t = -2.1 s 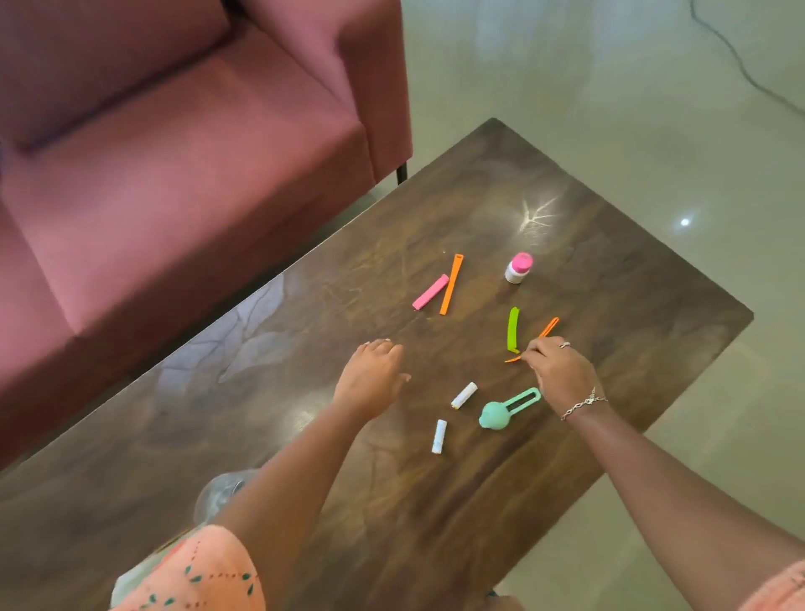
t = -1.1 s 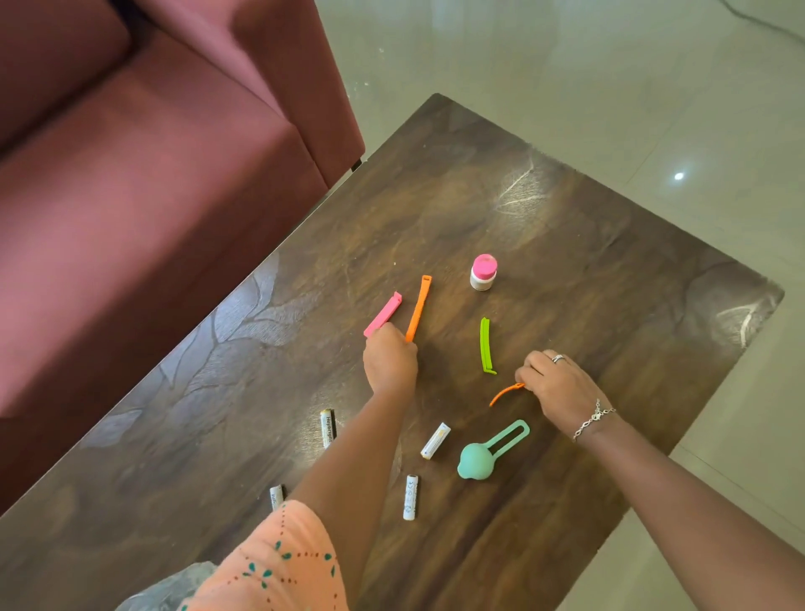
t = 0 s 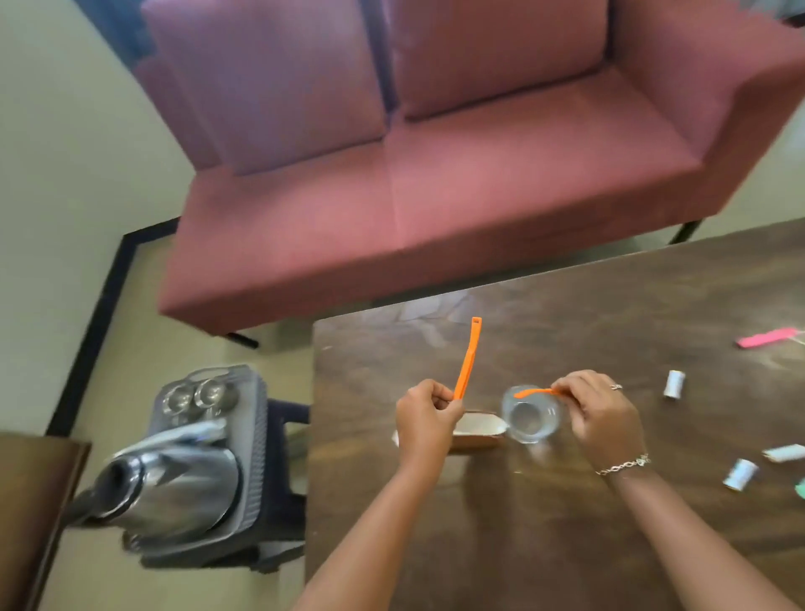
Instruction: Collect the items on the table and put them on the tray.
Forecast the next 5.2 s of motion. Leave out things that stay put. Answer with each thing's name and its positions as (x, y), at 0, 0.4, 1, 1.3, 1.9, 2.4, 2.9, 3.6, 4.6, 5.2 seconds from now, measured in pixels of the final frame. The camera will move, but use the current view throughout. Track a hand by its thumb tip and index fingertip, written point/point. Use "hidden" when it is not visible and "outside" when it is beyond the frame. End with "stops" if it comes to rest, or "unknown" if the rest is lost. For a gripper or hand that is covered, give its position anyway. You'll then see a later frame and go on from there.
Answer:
orange bag clip: (468, 359) (252, 428) (244, 478) (249, 479) (243, 512) (245, 505) (250, 476) stops
orange bag clip: (541, 392) (320, 421) (242, 477) (236, 482) (251, 507) (251, 505) (255, 477) stops
white battery: (740, 474) (740, 474) (740, 474) (740, 474) (740, 474) (740, 474) (740, 474) (740, 474) (744, 485) (706, 441)
left hand: (444, 410)/(446, 408) (239, 474)/(235, 478) (231, 527)/(228, 519) (226, 513)/(236, 505) (228, 545)/(228, 528) (230, 532)/(230, 522) (298, 483)/(277, 459) (553, 435)/(521, 393) (612, 414)/(633, 393) (611, 414)/(612, 413)
right hand: (556, 390)/(548, 393) (312, 410)/(324, 412) (239, 446)/(240, 458) (229, 451)/(235, 461) (251, 482)/(250, 487) (250, 475)/(248, 480) (319, 458)/(295, 438) (564, 440)/(561, 396) (753, 509)/(748, 503) (710, 442)/(705, 444)

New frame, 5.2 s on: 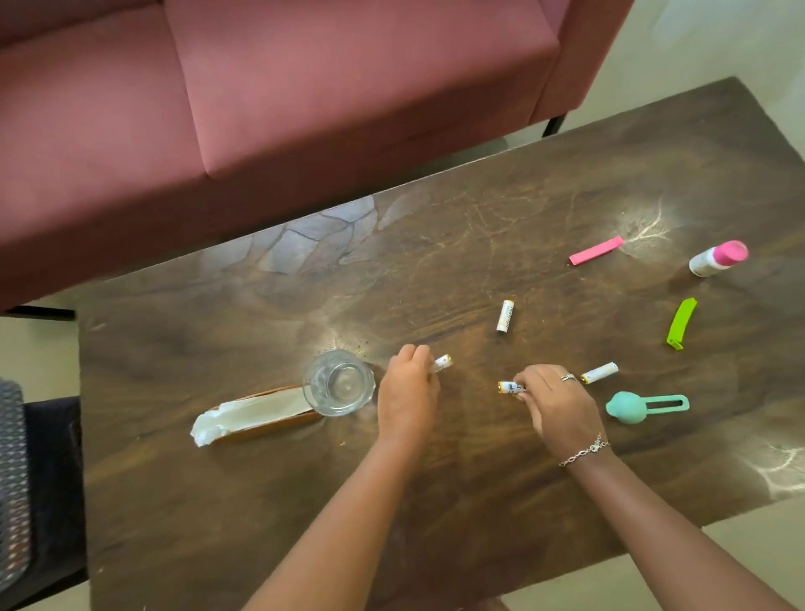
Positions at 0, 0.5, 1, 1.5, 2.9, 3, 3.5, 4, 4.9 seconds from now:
white battery: (439, 364) (170, 407) outside hidden outside stops
white battery: (512, 387) (153, 431) outside outside outside outside stops
left hand: (422, 370)/(423, 369) (167, 422)/(163, 422) outside outside outside outside outside (119, 421)/(83, 381) (484, 359)/(491, 337)
right hand: (520, 383)/(517, 384) (232, 396)/(242, 391) outside outside outside outside outside (146, 360)/(112, 318) (637, 370)/(606, 356)

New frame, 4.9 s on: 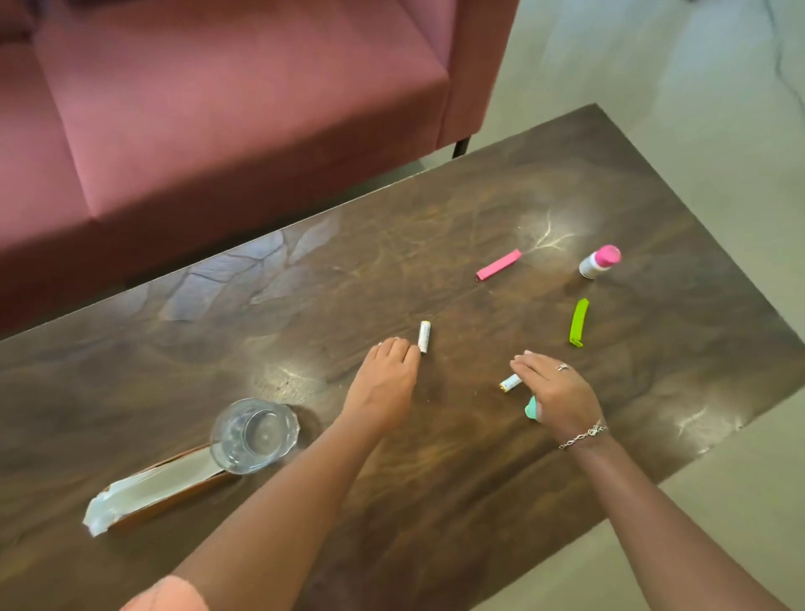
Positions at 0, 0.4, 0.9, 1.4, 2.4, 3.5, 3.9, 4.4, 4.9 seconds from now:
white battery: (424, 336) (414, 343) (400, 351) (67, 464) outside outside stops
white battery: (512, 382) (507, 385) (492, 373) (187, 447) outside outside outside outside outside
left hand: (404, 383)/(409, 360) (414, 353)/(421, 351) (395, 354)/(393, 359) (86, 469)/(73, 472) outside outside outside outside (130, 529)/(96, 478)
right hand: (542, 373)/(516, 364) (518, 366)/(514, 382) (502, 373)/(491, 368) (192, 444)/(192, 439) outside outside outside outside (157, 464)/(120, 426)

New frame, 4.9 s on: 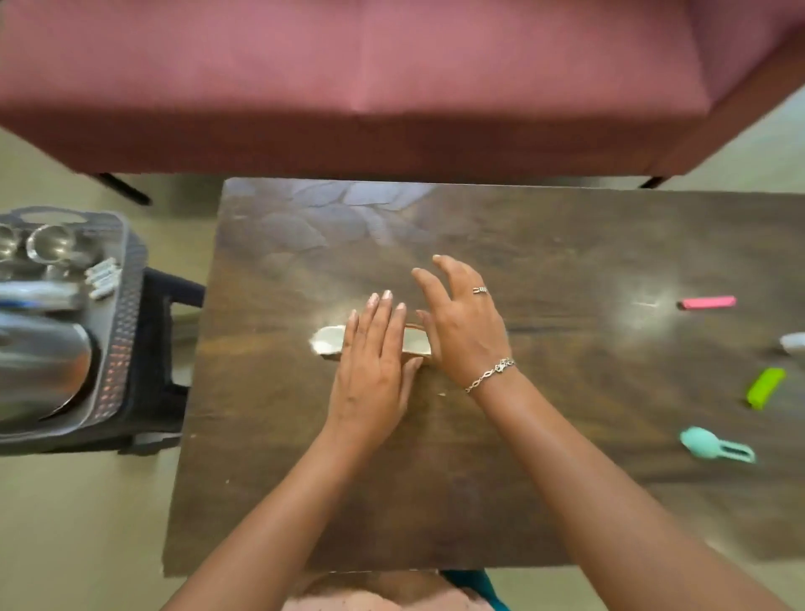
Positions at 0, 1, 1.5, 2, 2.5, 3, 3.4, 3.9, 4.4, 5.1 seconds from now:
small white bottle with pink cap: (794, 343) (794, 343) (794, 343) (801, 346) (748, 331) (604, 285) (317, 254) (43, 296) hidden hidden
mint green silicone tea infuser: (712, 446) (675, 440) (671, 448) (668, 444) (685, 453) (643, 379) (460, 301) (189, 309) (188, 344) (66, 271)
left hand: (423, 355)/(406, 308) (680, 416)/(692, 379) outside outside (772, 333)/(780, 318) (612, 286)/(620, 264) (289, 259)/(291, 227) (4, 298)/(9, 285) (68, 322)/(80, 305) (65, 355)/(87, 364)
right hand: (439, 320)/(436, 280) (717, 495)/(713, 454) (708, 463)/(711, 442) (696, 483)/(713, 458) (710, 457)/(725, 451) (650, 393)/(665, 389) (460, 312)/(464, 304) (199, 322)/(189, 308) (198, 351)/(187, 338) (85, 242)/(69, 244)

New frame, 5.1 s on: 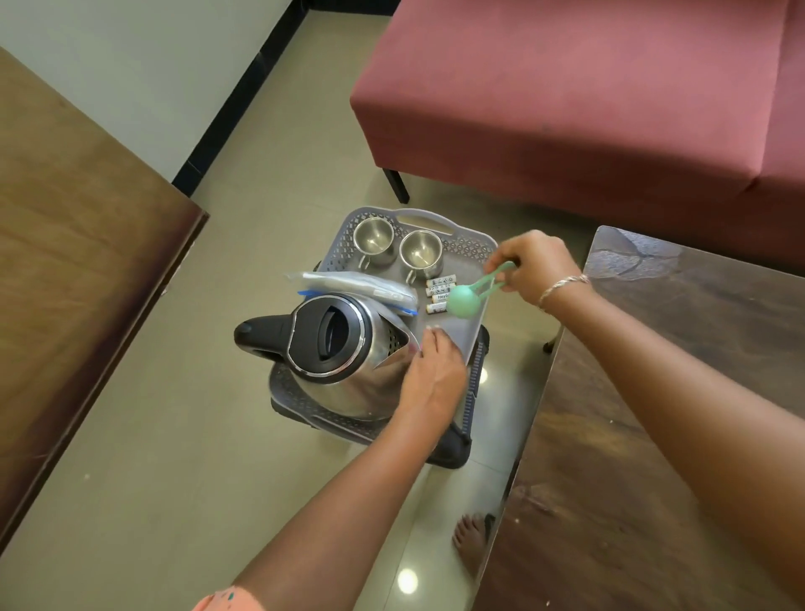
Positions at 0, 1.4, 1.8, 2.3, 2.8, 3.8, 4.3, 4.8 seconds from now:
mint green silicone tea infuser: (472, 295) (456, 324) (465, 317) stops
left hand: (430, 375)/(427, 384) (438, 385)/(442, 340) (531, 403)/(523, 359) outside outside outside outside outside
right hand: (505, 272)/(486, 268) (476, 286)/(469, 279) (592, 340)/(577, 294) outside outside outside outside outside

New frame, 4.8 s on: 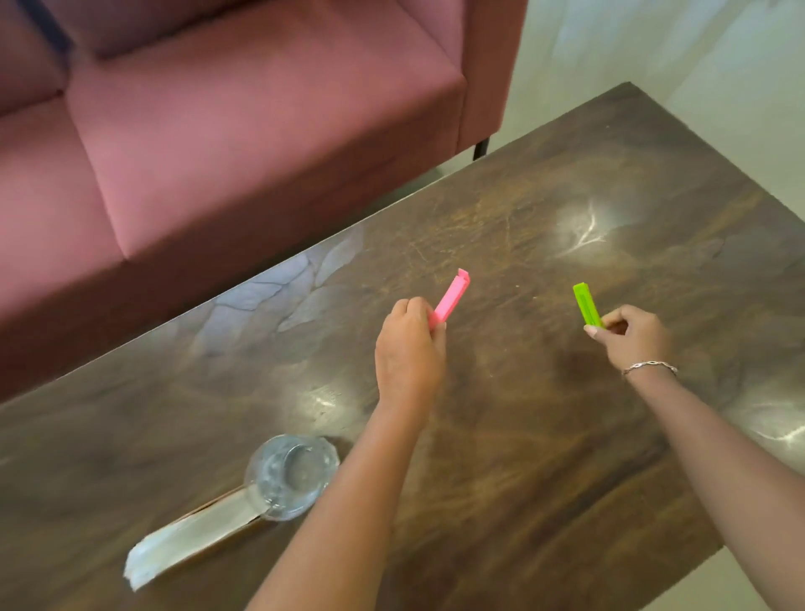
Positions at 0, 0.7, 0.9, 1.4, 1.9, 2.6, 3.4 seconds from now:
pink bag clip: (449, 300) outside outside outside outside outside outside
lime green bag clip: (587, 306) (144, 415) outside outside outside outside outside
left hand: (434, 318)/(429, 322) outside outside outside outside outside outside
right hand: (589, 331)/(601, 331) (144, 440)/(127, 448) outside outside outside outside outside

